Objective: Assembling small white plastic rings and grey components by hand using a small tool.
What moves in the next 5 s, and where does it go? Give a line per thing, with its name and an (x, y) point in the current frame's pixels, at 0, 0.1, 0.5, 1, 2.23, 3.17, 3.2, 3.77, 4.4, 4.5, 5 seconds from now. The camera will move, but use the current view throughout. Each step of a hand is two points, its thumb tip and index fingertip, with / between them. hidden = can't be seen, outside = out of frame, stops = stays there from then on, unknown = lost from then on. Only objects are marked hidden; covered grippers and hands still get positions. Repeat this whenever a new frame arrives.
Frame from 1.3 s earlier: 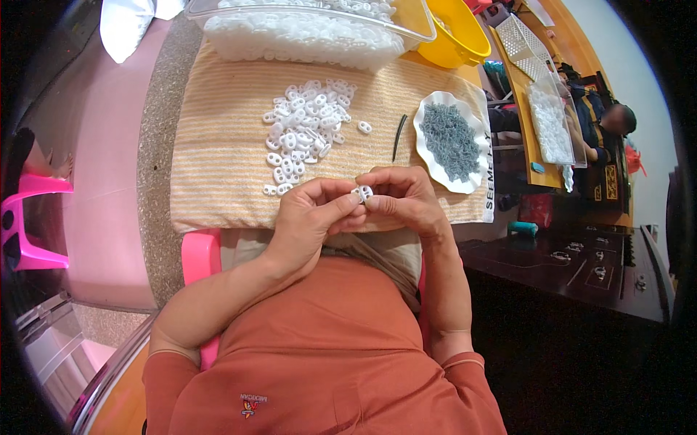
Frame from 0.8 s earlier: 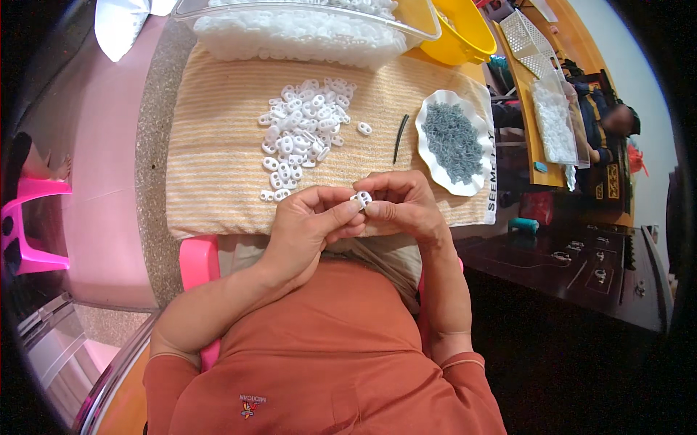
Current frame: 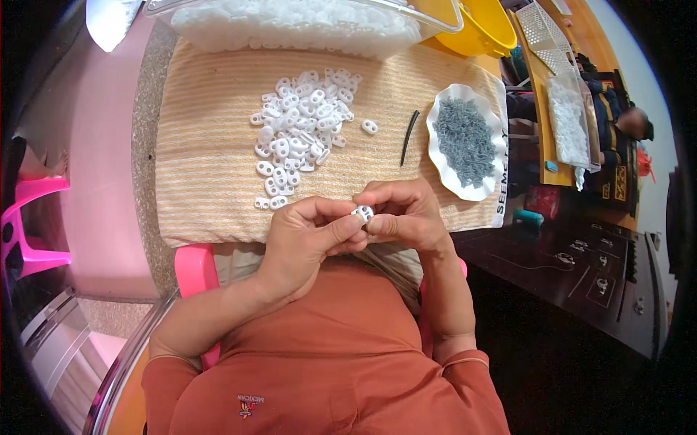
left hand: (351, 217)/(356, 209) (352, 217)/(355, 208) (354, 213)/(351, 208) (358, 229)/(350, 226) (357, 215)/(357, 217) (358, 219)/(360, 222) (362, 218)/(363, 221) stops
right hand: (371, 225)/(360, 202) (371, 225)/(360, 202) (369, 222)/(355, 198) (367, 244)/(356, 214) (522, 30)/(516, 26) unknown

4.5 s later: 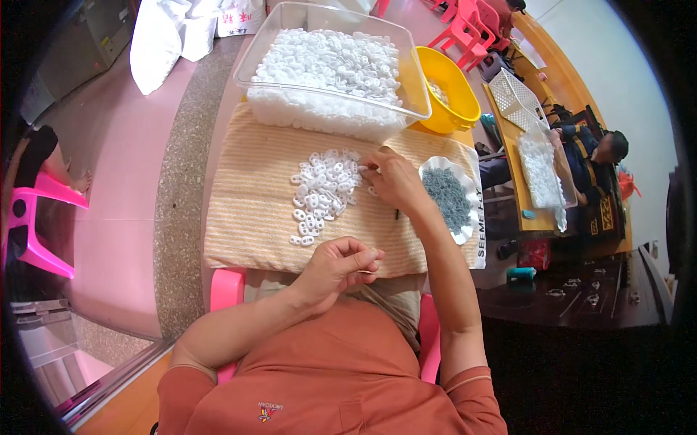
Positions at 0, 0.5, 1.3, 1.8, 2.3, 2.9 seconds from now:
small grey ring component: hidden hidden (365, 234) (369, 246) (368, 251) hidden
left hand: (369, 252)/(370, 253) (368, 252)/(369, 252) (358, 238)/(360, 237) (362, 243)/(365, 246) (363, 245)/(361, 245) (366, 250)/(363, 247)
right hand: (370, 173)/(370, 165) (375, 177)/(372, 170) (370, 231)/(367, 224) (371, 253)/(367, 245) (419, 235)/(427, 227) (422, 229)/(436, 215)

